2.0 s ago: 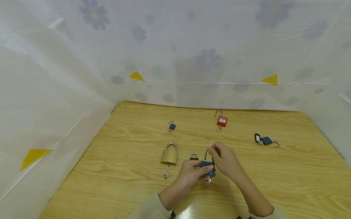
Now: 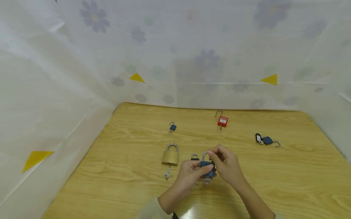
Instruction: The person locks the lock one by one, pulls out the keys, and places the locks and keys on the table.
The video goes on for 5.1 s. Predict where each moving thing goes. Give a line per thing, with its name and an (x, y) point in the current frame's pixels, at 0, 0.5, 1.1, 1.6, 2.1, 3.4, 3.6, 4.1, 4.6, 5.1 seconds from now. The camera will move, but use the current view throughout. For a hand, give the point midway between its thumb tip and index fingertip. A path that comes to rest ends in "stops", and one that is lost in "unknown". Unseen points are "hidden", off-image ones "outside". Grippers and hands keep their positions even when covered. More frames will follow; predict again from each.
large blue padlock: (207, 168) (203, 162) (201, 158) (203, 159) (203, 159) (193, 153) (195, 154) (196, 157) (198, 158) (213, 162)
small silver keys on ring: (207, 181) (204, 174) (203, 171) (203, 172) (203, 173) (221, 181) stops
left hand: (215, 166) (209, 159) (207, 155) (209, 156) (209, 155) (198, 148) (200, 150) (202, 153) (204, 155) (217, 161)
right hand: (210, 155) (219, 155) (206, 168) (202, 171) (203, 172) (223, 181) (226, 182) (227, 182) (228, 179) (220, 161)

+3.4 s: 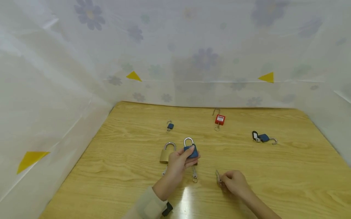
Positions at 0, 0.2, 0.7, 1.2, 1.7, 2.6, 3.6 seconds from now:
large blue padlock: (191, 151) (193, 153) (194, 155) (196, 157) (211, 160) (219, 159) (218, 161)
left hand: (196, 147) (198, 148) (200, 151) (202, 153) (214, 159) (218, 160) (218, 161)
right hand: (221, 179) (224, 180) (224, 179) (225, 176) (217, 159) (224, 160) (223, 162)

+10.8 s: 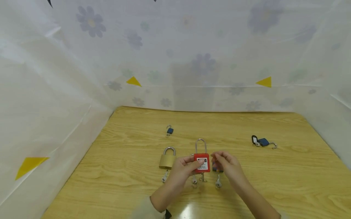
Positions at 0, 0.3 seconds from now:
right hand: (215, 154) (205, 170)

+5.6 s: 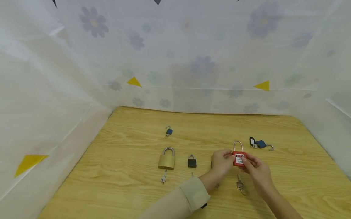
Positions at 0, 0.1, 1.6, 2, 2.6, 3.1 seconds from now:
right hand: (245, 156) (247, 156) (245, 166) (266, 150) (264, 145) unknown

